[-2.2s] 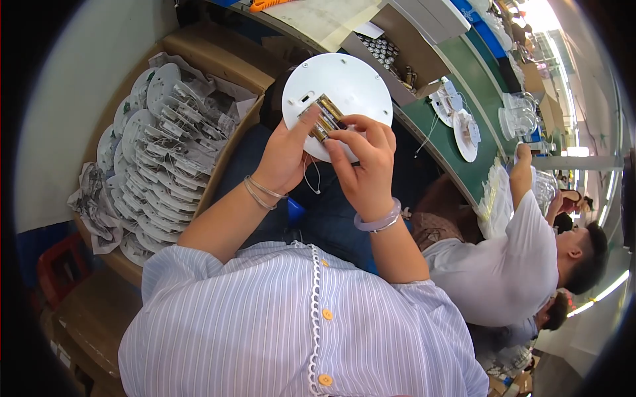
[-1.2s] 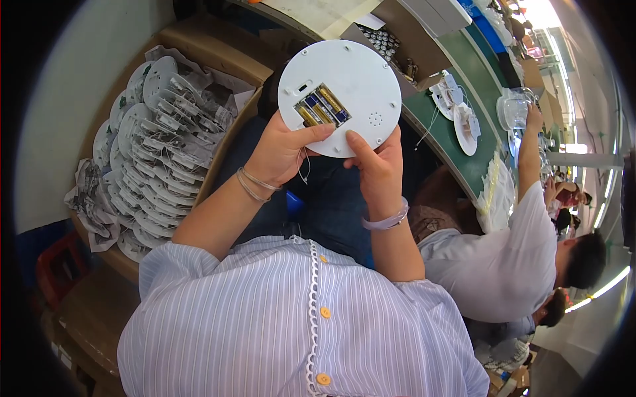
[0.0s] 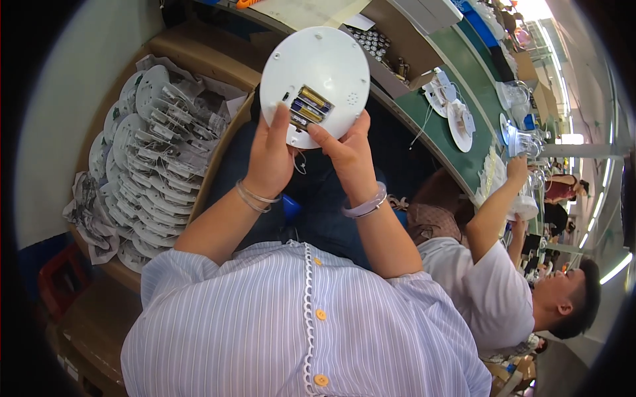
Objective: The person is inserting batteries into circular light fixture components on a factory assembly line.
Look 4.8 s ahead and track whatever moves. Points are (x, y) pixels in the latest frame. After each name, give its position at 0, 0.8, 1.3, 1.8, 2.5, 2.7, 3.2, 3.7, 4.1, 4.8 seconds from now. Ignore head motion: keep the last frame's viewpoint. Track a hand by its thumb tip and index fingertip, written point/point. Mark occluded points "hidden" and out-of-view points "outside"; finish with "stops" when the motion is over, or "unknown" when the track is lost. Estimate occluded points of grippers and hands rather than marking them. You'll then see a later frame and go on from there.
white round light fixture base: (315, 86) (290, 65) (262, 47) (132, 142) (144, 166) (133, 199) (210, 91) (380, 144) (472, 130) (462, 127)
gold and blue AA battery: (305, 119) (281, 106) (246, 94) hidden hidden hidden hidden hidden hidden hidden
left hand: (279, 105)/(294, 89) (260, 89)/(276, 76) (219, 78)/(241, 58) (120, 183)/(126, 141) (152, 306)/(108, 241) (153, 326)/(103, 293) (155, 261)/(142, 206) (344, 156)/(372, 134) (299, 147)/(303, 103) (181, 164)/(184, 149)
right hand: (314, 126)/(346, 101) (324, 150)/(330, 119) (294, 198)/(281, 189) (292, 238)/(275, 231) (297, 251)/(279, 239) (305, 255)/(286, 242) (304, 248)/(286, 235) (411, 180)/(380, 146) (480, 155)/(477, 139) (453, 117)/(445, 105)

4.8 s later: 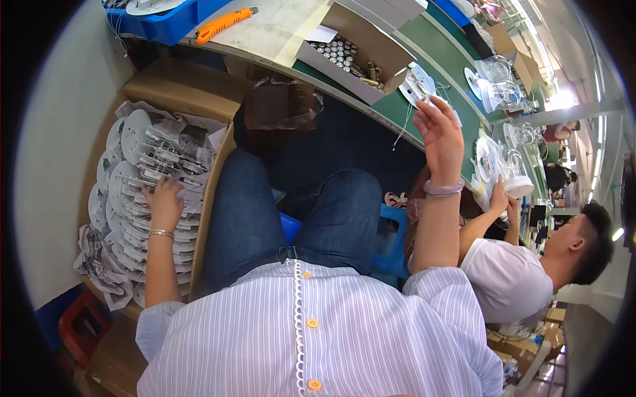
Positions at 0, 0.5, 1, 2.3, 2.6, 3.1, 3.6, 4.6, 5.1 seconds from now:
white round light fixture base: hidden (139, 134) (138, 136) (185, 109) (243, 130) (282, 178) (305, 206) (307, 173) (306, 170)
gold and blue AA battery: hidden hidden hidden hidden hidden (397, 103) (357, 149) (392, 151) (317, 179)
gold and blue AA battery: hidden hidden hidden hidden hidden (403, 118) (362, 176) hidden hidden
gold and blue AA battery: hidden hidden hidden hidden hidden (398, 128) (357, 179) hidden hidden
left hand: (177, 201)/(177, 186) (190, 163)/(191, 152) (164, 144)/(168, 134) (142, 145)/(141, 134) (197, 159)/(203, 149) (237, 166)/(254, 157) (281, 179)/(329, 199) (268, 167)/(286, 152) (268, 165)/(293, 152)
right hand: (435, 112)/(425, 101) (377, 75)/(381, 67) (376, 71)/(387, 63) (363, 61)/(369, 59) (366, 55)/(371, 56) (404, 95)/(398, 103) (356, 150)/(347, 153) (382, 157)/(377, 139) (321, 190)/(323, 177)

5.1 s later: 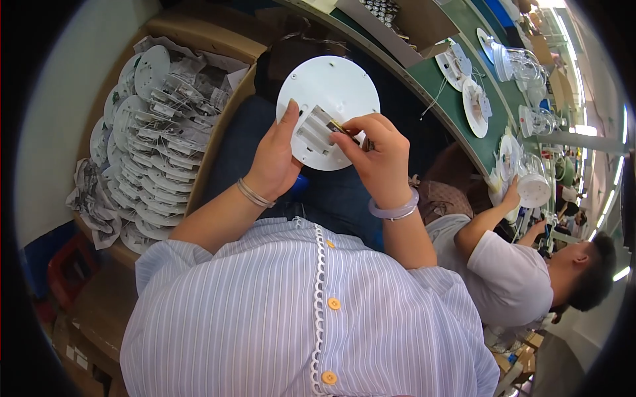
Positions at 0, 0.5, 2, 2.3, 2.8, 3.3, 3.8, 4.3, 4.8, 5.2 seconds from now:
white round light fixture base: (328, 112) (324, 126) (312, 116) (316, 121) (314, 114) (319, 114) (325, 127) (329, 134) (334, 148) (335, 144)
gold and blue AA battery: (337, 126) (326, 137) (310, 122) (316, 127) (312, 125) (320, 120) (325, 130) (323, 136) stops
gold and blue AA battery: hidden hidden (371, 125) (368, 132) (364, 126) (360, 119) (370, 137) (338, 141) (330, 155) (324, 154)
gold and blue AA battery: hidden hidden (372, 151) (374, 136) (372, 133) (369, 130) (382, 152) (354, 147) (362, 145) (368, 144)
left hand: (286, 102)/(315, 97) (287, 110)/(311, 104) (276, 103)/(295, 97) (281, 106)/(301, 101) (281, 115)/(298, 98) (285, 100)/(306, 95) (292, 109)/(314, 107) (298, 112)/(315, 115) (308, 122)/(323, 123) (306, 115)/(322, 117)
right hand: (340, 138)/(344, 125) (341, 135)/(363, 116) (360, 129)/(361, 106) (339, 140)/(348, 116) (323, 140)/(344, 128) (351, 126)/(350, 95) (368, 120)/(352, 100) (331, 144)/(326, 133) (310, 127)/(324, 130) (309, 130)/(320, 134)

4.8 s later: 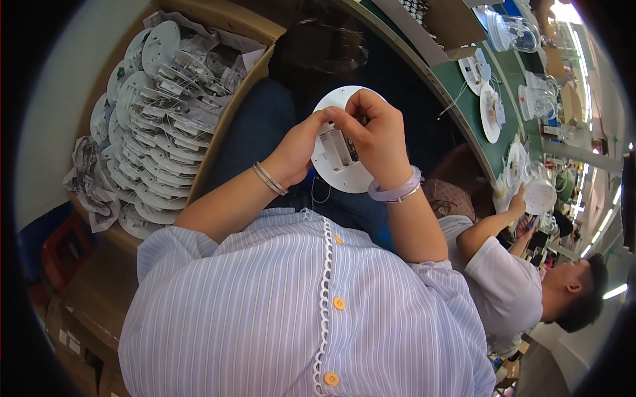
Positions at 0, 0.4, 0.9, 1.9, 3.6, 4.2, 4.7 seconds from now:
white round light fixture base: (352, 139) (354, 135) (350, 117) (352, 108) (326, 68) (273, 24) (93, 165)
gold and blue AA battery: (344, 125) (346, 125) (349, 124) (350, 114) (326, 83) (251, 33) (247, 55)
gold and blue AA battery: (351, 147) (344, 145) (338, 131) (340, 123) (320, 97) (246, 51) (240, 65)
gold and blue AA battery: (385, 140) (391, 139) (399, 138) (382, 113) (314, 111) (241, 70) hidden
left hand: (328, 110)/(342, 113) (327, 102)/(342, 107) (337, 104)/(343, 98) (323, 91)/(338, 87) (271, 74)/(303, 63) (195, 40)/(235, 17) (71, 160)/(109, 37)
right hand: (333, 115)/(347, 120) (330, 118)/(341, 124) (401, 110)/(399, 88) (373, 117)/(393, 107) (331, 133)/(339, 113) (348, 173)/(335, 163) (328, 226)/(306, 212)

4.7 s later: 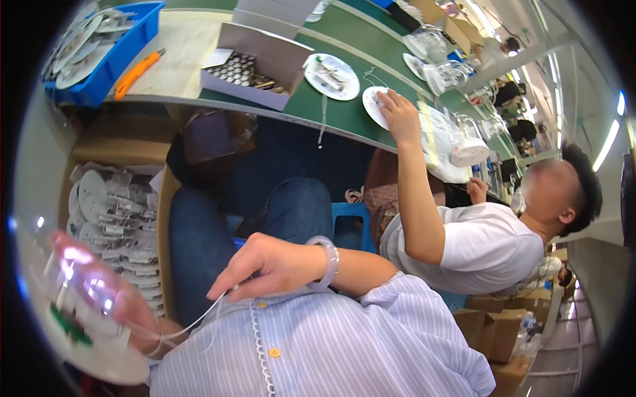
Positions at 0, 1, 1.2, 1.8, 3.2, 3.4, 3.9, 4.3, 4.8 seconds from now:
white round light fixture base: (84, 313) (108, 214) (246, 191) (390, 91) (369, 100) stops
white round light fixture base: hidden hidden hidden (90, 201) (118, 188) (145, 191) (199, 207) (200, 206) (200, 191)
gold and blue AA battery: (137, 200) (151, 240) hidden hidden hidden hidden hidden hidden hidden
gold and blue AA battery: (136, 210) (139, 239) hidden hidden hidden hidden hidden hidden hidden
left hand: (73, 313)/(56, 243) (140, 264)/(113, 247) (226, 226)/(231, 202) (133, 232)/(112, 209) (100, 187)/(103, 185) (109, 192)/(122, 182) (163, 201)/(179, 189) (163, 202)/(179, 190) (162, 194)/(180, 180)
right hand: (239, 300)/(217, 297) (249, 237)/(242, 194) (290, 211)/(265, 180) (400, 104)/(393, 92) (270, 68)/(267, 58) (269, 70)/(266, 60) (259, 72)/(264, 68) (261, 73)/(269, 64) (286, 35)/(281, 42)

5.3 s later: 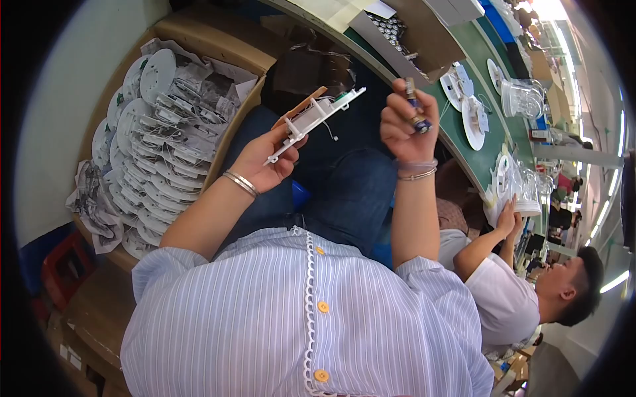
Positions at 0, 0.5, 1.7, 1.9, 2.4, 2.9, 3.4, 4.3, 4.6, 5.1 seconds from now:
white round light fixture base: (315, 124) (341, 130) (331, 152) (325, 150) (321, 147) (321, 163) (321, 146) (317, 135) (320, 130) (326, 123)
gold and blue AA battery: (410, 91) (405, 117) (340, 163) (335, 160) (328, 159) (326, 174) (323, 153) (323, 142) (323, 138) (324, 135)
gold and blue AA battery: (419, 122) (405, 152) hidden hidden hidden hidden (332, 154) (323, 155) (320, 151) (322, 148)
gold and blue AA battery: (424, 125) (411, 155) hidden hidden (372, 171) hidden hidden (383, 151) (383, 163) (383, 180)
left hand: (283, 120)/(298, 122) (291, 110)/(334, 139) (308, 141)/(320, 137) (304, 138)/(318, 134) (298, 137)/(312, 130) (303, 149)/(316, 142) (302, 132)/(315, 128) (297, 134)/(309, 123) (291, 121)/(306, 112) (310, 141)/(306, 105)
right hand: (420, 90)/(404, 86) (412, 118)/(391, 115) (349, 176)/(353, 155) (348, 166)/(358, 152) (349, 162)/(355, 156) (344, 173)/(359, 157) (335, 148)/(337, 138) (353, 154)/(357, 137) (385, 123)/(388, 122) (374, 139)/(366, 137)

